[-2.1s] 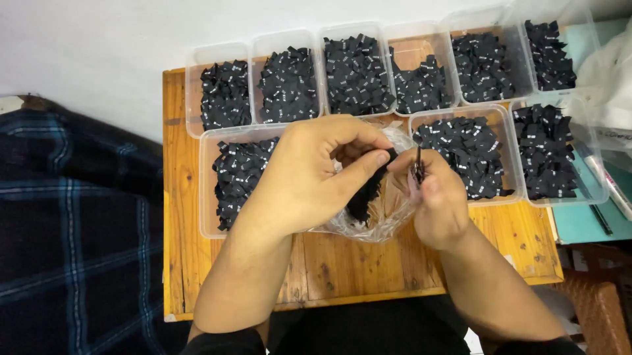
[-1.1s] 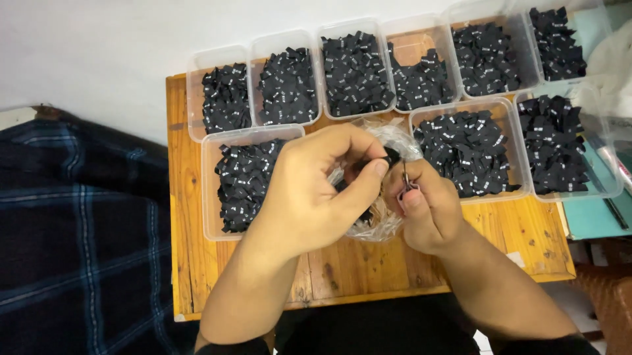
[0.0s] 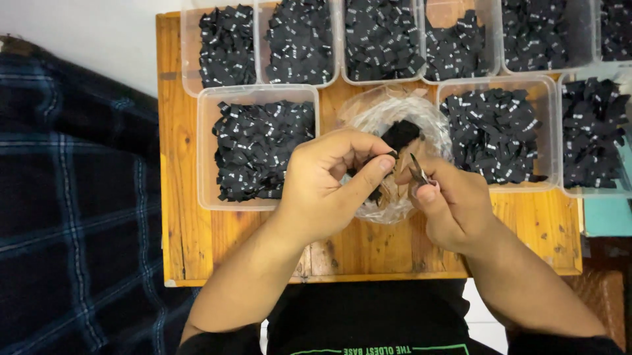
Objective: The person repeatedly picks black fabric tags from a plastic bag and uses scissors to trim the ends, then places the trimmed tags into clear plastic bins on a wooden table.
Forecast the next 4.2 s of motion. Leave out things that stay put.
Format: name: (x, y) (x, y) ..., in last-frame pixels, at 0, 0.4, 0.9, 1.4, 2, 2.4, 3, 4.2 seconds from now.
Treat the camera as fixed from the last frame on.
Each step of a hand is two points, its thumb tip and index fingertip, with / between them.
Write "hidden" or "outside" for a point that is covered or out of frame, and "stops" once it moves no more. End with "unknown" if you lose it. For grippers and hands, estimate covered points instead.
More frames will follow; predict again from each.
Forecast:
pink-handled thread snips: (423, 177) (413, 182) (408, 180) (407, 180) (402, 180) stops
small black fabric tag: (391, 155) (398, 166) (393, 168) stops
left hand: (388, 159)/(390, 159) (395, 169)/(396, 172) (392, 171)/(395, 173) (392, 173)/(394, 175) (389, 170)/(390, 175) (391, 176)/(392, 180) (390, 174)/(393, 178) (388, 176)/(389, 182)
right hand: (425, 189)/(402, 183) (413, 193)/(407, 195) (412, 191)/(407, 199) (411, 190)/(408, 200) (408, 188)/(411, 202) (408, 194)/(410, 209) (410, 193)/(409, 205) (405, 195)/(413, 209)

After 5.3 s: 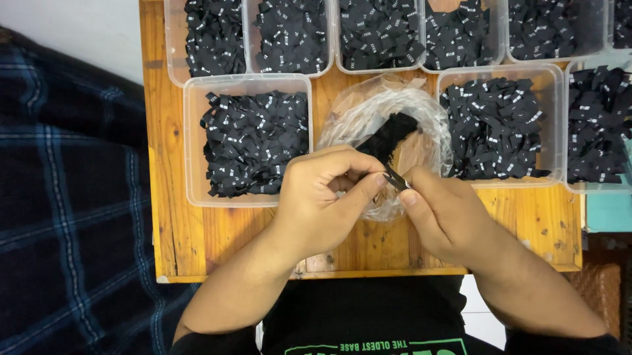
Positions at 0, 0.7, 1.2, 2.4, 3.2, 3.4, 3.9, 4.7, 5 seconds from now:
pink-handled thread snips: (400, 183) (398, 183) (399, 182) (453, 181) (454, 174) (454, 174) (448, 173) (421, 177) (413, 182)
small black fabric tag: (384, 173) (384, 174) (384, 174) (401, 175) (400, 173) (402, 172) (403, 172) (376, 166) (377, 176)
left hand: (383, 176)/(384, 178) (383, 178)/(384, 182) (386, 179)/(384, 183) (392, 182)/(390, 176) (393, 179)/(396, 170) (397, 177)/(395, 171) (401, 178)/(403, 167) (373, 170)/(373, 170) (372, 176)/(372, 180)
right hand: (407, 195)/(415, 208) (406, 195)/(411, 207) (406, 193)/(414, 209) (426, 189)/(420, 180) (416, 177)/(414, 169) (415, 177)/(414, 167) (413, 173)/(412, 173) (421, 189)/(406, 180) (410, 196)/(405, 182)

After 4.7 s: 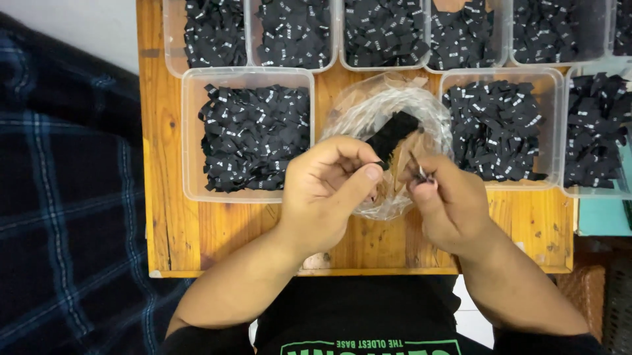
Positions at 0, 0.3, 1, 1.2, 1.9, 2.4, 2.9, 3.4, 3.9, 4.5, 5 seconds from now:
pink-handled thread snips: (423, 177) (414, 181) (412, 188) (412, 188) (410, 193) (422, 181) (405, 177) (407, 175) (408, 177) (405, 175) (405, 184)
small black fabric tag: (380, 165) (381, 175) (385, 184) (387, 186) (376, 189) (379, 162) (378, 158) (378, 156) (377, 160) (376, 159) (379, 167)
left hand: (377, 168)/(376, 168) (376, 174)/(376, 178) (383, 183)/(382, 186) (387, 188)/(384, 193) (393, 192)/(392, 193) (384, 169)/(393, 149) (376, 162)/(380, 157) (378, 161)/(382, 161) (378, 165)/(382, 160) (379, 164)/(380, 164) (381, 175)/(382, 170)
right hand: (423, 189)/(406, 179) (410, 195)/(405, 181) (408, 203)/(401, 188) (409, 201)/(402, 187) (408, 207)/(403, 192) (420, 194)/(411, 189) (406, 186)/(402, 188) (407, 184)/(403, 185) (408, 185)/(404, 187) (407, 186)/(405, 191) (410, 193)/(406, 203)

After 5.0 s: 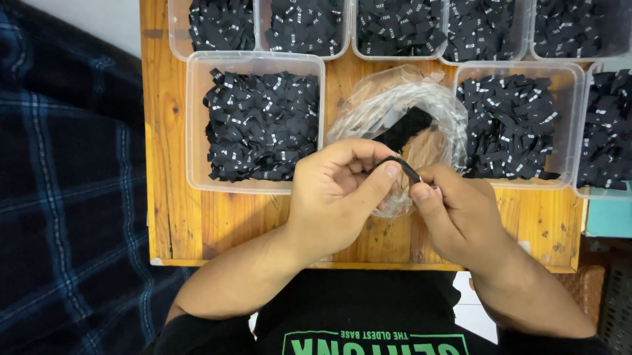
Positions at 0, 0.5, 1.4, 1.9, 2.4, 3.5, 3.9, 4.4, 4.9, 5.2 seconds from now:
pink-handled thread snips: (415, 177) (413, 181) (414, 191) (426, 184) (414, 183) (410, 181) (409, 180) (423, 177) (451, 181) (471, 179)
small black fabric tag: (392, 160) (394, 161) (388, 152) (393, 156) (394, 157) (396, 166) (398, 166) (402, 166) (403, 169) (400, 161)
left hand: (394, 168)/(395, 163) (397, 172)/(397, 163) (388, 159)/(387, 171) (389, 161)/(391, 169) (393, 162)/(394, 164) (399, 171)/(401, 178) (400, 171)/(402, 177) (401, 171)/(405, 173) (405, 177)/(414, 164) (397, 168)/(408, 156)
right hand: (421, 188)/(415, 198) (423, 191)/(422, 217) (417, 178)/(407, 213) (434, 176)/(414, 206) (421, 195)/(412, 211) (416, 192)/(410, 208) (415, 192)/(407, 207) (429, 186)/(420, 209) (462, 184)/(431, 192) (485, 177)/(445, 184)

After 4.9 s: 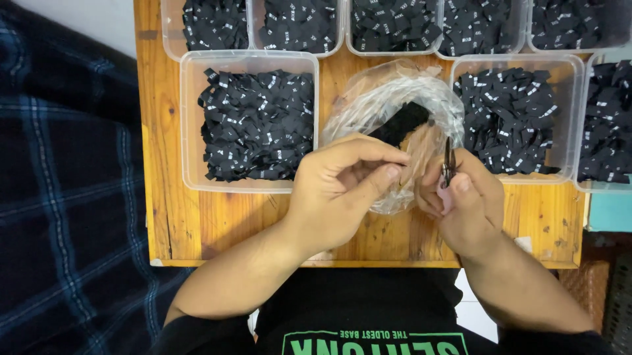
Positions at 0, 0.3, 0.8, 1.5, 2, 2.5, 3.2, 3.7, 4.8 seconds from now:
pink-handled thread snips: (446, 176) (466, 173) (468, 170) (476, 179) (471, 185) (464, 182) stops
small black fabric tag: (397, 164) (394, 156) (392, 155) (391, 106) hidden hidden hidden hidden hidden
left hand: (399, 173)/(407, 159) (390, 163)/(401, 151) (389, 168)/(403, 138) (372, 113)/(375, 102) (340, 49)/(367, 49) (339, 34)/(371, 30) (244, 121)/(265, 116) (226, 136)/(263, 120) (249, 134)/(263, 130)
right hand: (457, 178)/(427, 187) (480, 171)/(440, 179) (485, 170)/(443, 175) (489, 185)/(450, 181) (481, 196)/(445, 186) (475, 190)/(442, 181) (480, 189)/(443, 182) (486, 186)/(451, 178) (481, 188)/(444, 181)

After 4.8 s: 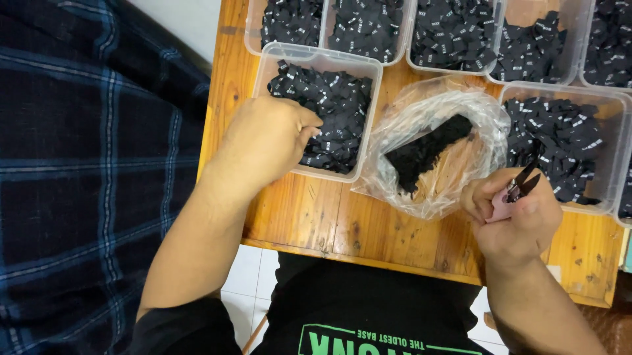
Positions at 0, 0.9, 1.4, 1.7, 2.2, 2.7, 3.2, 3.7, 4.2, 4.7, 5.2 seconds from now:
pink-handled thread snips: (512, 193) (503, 196) (499, 193) (502, 193) (505, 194) (504, 198) (496, 200) (465, 201) (462, 193) stops
small black fabric tag: (317, 132) (464, 192) (464, 181) (465, 179) (463, 186) (465, 186) (467, 183) (447, 163) (447, 167) (447, 169) (449, 173)
left hand: (307, 126)/(319, 125) (458, 182)/(448, 197) (463, 188)/(466, 179) (453, 182)/(464, 177) (459, 184)/(459, 177) (464, 185)/(464, 180) (463, 186)/(467, 182) (441, 169)/(448, 161) (444, 172)/(447, 166) (447, 175)/(448, 171) (449, 176)/(449, 174)
right hand: (524, 200)/(485, 193) (473, 198)/(468, 192) (464, 190)/(467, 187) (465, 189)/(468, 187) (469, 192)/(470, 188) (469, 191)/(468, 189) (467, 200)/(463, 193) (468, 211)/(444, 201) (461, 202)/(446, 199) (459, 203)/(443, 196) (462, 205)/(447, 201)

